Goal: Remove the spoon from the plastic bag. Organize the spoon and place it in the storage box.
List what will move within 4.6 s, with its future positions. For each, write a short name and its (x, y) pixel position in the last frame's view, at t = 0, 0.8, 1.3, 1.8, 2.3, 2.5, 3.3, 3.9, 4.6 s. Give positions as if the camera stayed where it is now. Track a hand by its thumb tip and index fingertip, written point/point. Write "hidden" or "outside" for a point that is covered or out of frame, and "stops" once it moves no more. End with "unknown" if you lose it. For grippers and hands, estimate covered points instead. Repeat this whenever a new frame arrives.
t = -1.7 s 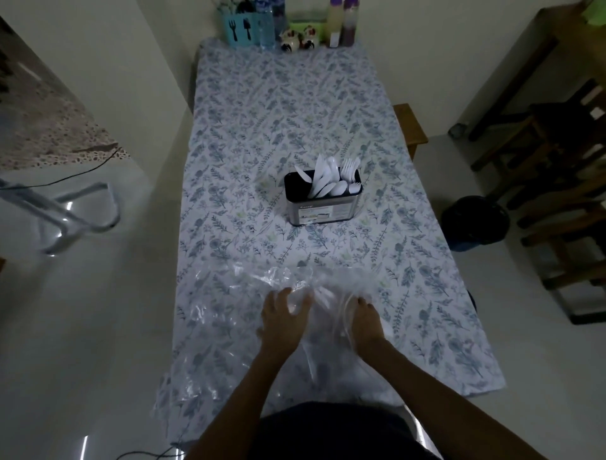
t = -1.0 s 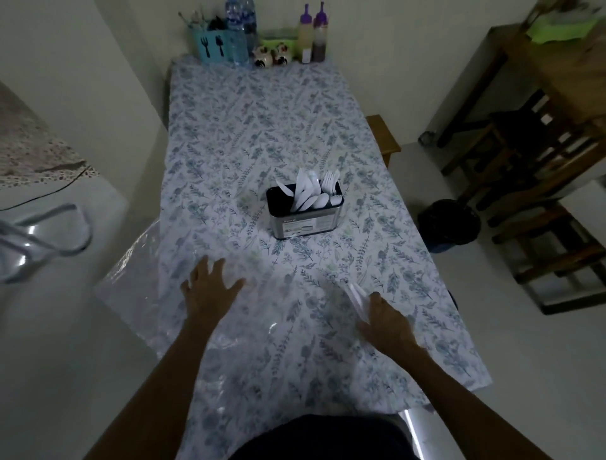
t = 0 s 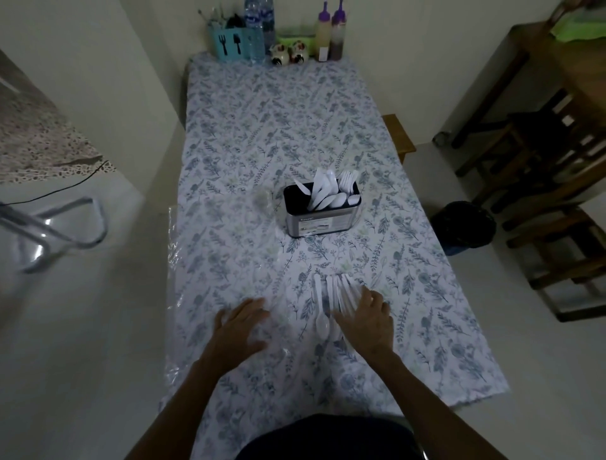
bunch of white plastic spoons: (339, 302) (343, 308) (349, 310) (345, 318) stops
bunch of white plastic knives: hidden hidden hidden hidden (352, 307) (353, 313) (353, 297) (355, 283) (373, 284)
left hand: (268, 343)/(267, 311) (272, 357)/(276, 327) (351, 330)/(333, 307) (356, 326)/(347, 311) (340, 321)/(339, 310) (345, 317)/(345, 318) (353, 299)/(347, 313) (362, 276)/(364, 293) (382, 279)/(370, 282)
right hand: (332, 309)/(366, 289) (357, 325)/(375, 306) (377, 327)/(381, 307) (385, 327)/(392, 329) (380, 320)/(388, 319) (376, 332)/(379, 321) (376, 306)/(387, 303) (391, 272)/(387, 269) (392, 300)/(398, 305)

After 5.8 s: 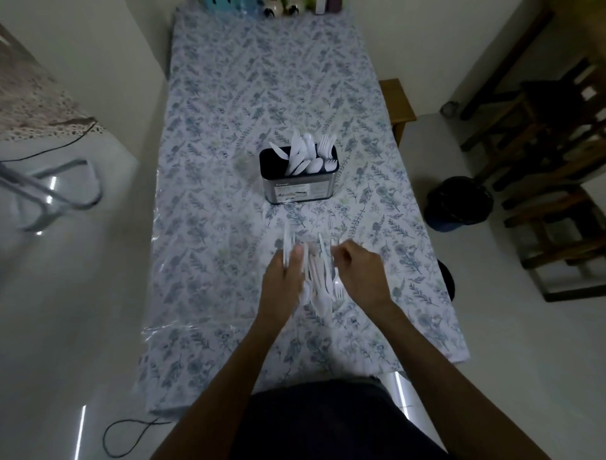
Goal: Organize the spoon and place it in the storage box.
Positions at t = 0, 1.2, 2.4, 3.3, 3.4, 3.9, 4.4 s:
bunch of white plastic knives: (287, 248) (283, 261) (254, 273) (262, 279) (262, 280) (256, 283) (308, 286)
left hand: (300, 246)/(304, 265) (295, 262)/(295, 284) (265, 268)/(267, 280) (284, 281)/(276, 295) (283, 278)/(279, 291) (266, 263)/(267, 281) (309, 305)/(302, 282)
right hand: (334, 248)/(338, 261) (319, 261)/(319, 260) (322, 305)/(328, 292) (336, 290)/(336, 282) (309, 294)/(312, 283) (274, 315)/(294, 275) (295, 280)/(291, 284)

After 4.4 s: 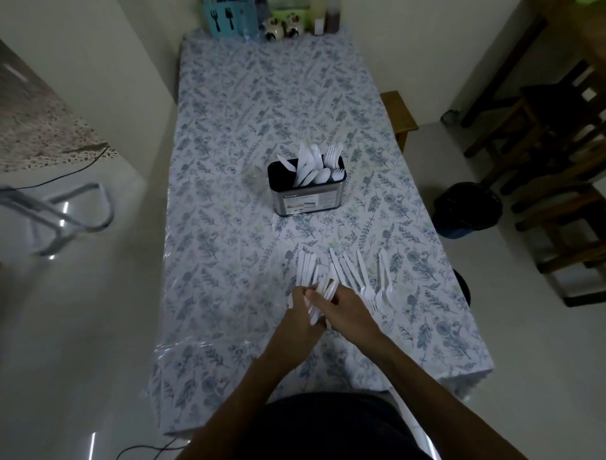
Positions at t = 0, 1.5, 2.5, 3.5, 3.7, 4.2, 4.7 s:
bunch of white plastic knives: (322, 296) (299, 149) (302, 162) stops
bunch of white plastic forks: (348, 273) (348, 273) (348, 273) (348, 273) (348, 273) (348, 273) (339, 295)
left hand: (324, 315)/(315, 292) (302, 162)/(287, 158) (288, 171)/(284, 180) (289, 269)/(277, 253) (288, 292)/(283, 278) (301, 275)/(304, 279) (338, 295)/(338, 287)
right hand: (309, 289)/(305, 294) (291, 126)/(308, 139) (312, 149)/(321, 144) (298, 309)/(311, 305) (310, 314)/(320, 319) (336, 316)/(355, 315) (350, 308)/(352, 309)

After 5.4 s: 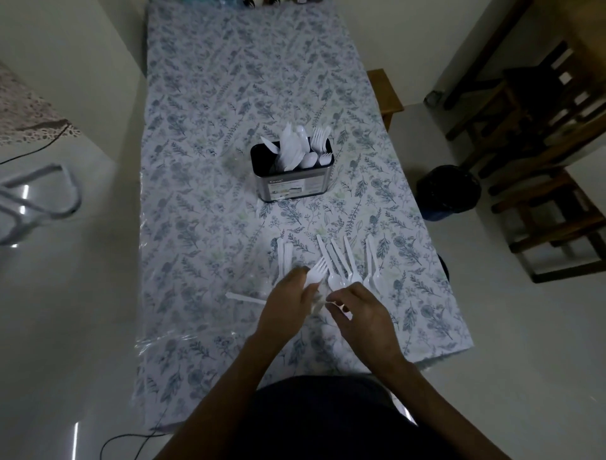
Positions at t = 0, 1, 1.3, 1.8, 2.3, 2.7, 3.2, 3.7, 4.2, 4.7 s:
bunch of white plastic forks: (315, 275) (299, 281) (296, 262) (310, 282) (319, 293) (329, 280) (354, 116) (330, 99) (324, 104) (320, 128)
left hand: (313, 278)/(310, 271) (314, 278)/(301, 297) (317, 265)/(315, 275) (313, 266)/(332, 298) (313, 270)/(334, 299) (324, 269)/(346, 316) (354, 144)/(345, 152) (339, 120)/(322, 124) (338, 124)/(322, 128) (326, 143)/(306, 141)
right hand: (330, 304)/(331, 300) (373, 304)/(373, 317) (378, 296)/(385, 304) (330, 271)/(330, 263) (333, 269)/(331, 269) (332, 270)/(330, 255) (359, 106)/(369, 122) (342, 80)/(359, 89) (335, 87)/(347, 94) (331, 119)/(345, 122)

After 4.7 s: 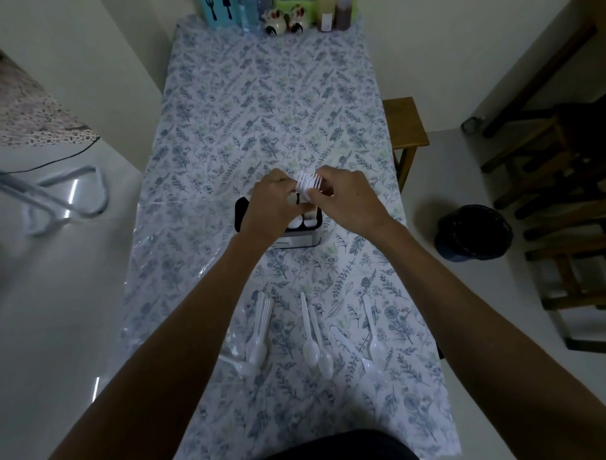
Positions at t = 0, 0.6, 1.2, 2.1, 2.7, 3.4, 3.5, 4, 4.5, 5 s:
bunch of white plastic forks: (308, 190) (310, 204) stops
left hand: (311, 208)/(290, 203) (308, 206)/(299, 178) (285, 222)/(277, 190) (291, 229)/(272, 184) (272, 206)/(271, 192) (261, 183)/(254, 169) (249, 190)/(241, 177) (324, 366)/(326, 366) (346, 366)/(347, 357) (319, 354)/(326, 350)
right hand: (313, 190)/(327, 196) (316, 191)/(321, 175) (339, 243)/(342, 228) (352, 275)/(356, 262) (346, 279)/(351, 265) (349, 287)/(353, 273) (349, 292)/(352, 279) (382, 361)/(399, 356) (367, 373)/(373, 367) (347, 397)/(339, 386)

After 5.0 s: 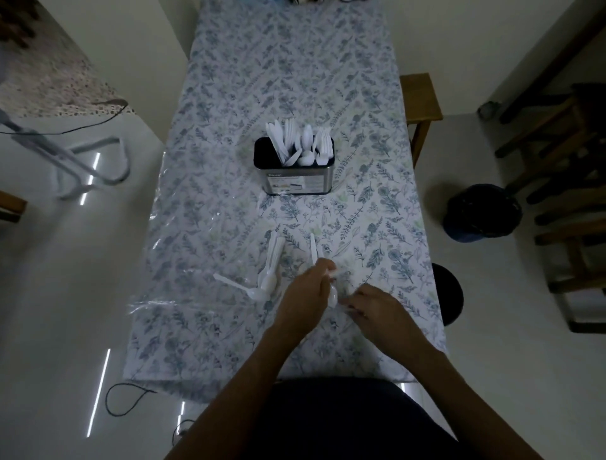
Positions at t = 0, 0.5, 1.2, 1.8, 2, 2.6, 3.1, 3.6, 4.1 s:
bunch of white plastic spoons: (271, 266) (271, 266) (291, 285) (294, 289) (301, 292) (298, 301) (271, 281) (237, 344) (236, 300)
left hand: (326, 270)/(333, 270) (286, 280)/(298, 291) (295, 275)/(299, 297) (291, 277)/(302, 283) (296, 280)/(308, 286) (282, 282)/(308, 297) (266, 274)/(265, 281) (208, 310)/(236, 315) (236, 285)/(233, 293)
right hand: (350, 313)/(342, 303) (341, 289)/(345, 293) (306, 279)/(309, 291) (308, 288)/(310, 285) (304, 292)/(306, 288) (295, 287)/(306, 290) (315, 291)/(309, 287) (255, 306)/(260, 286) (253, 305)/(260, 296)

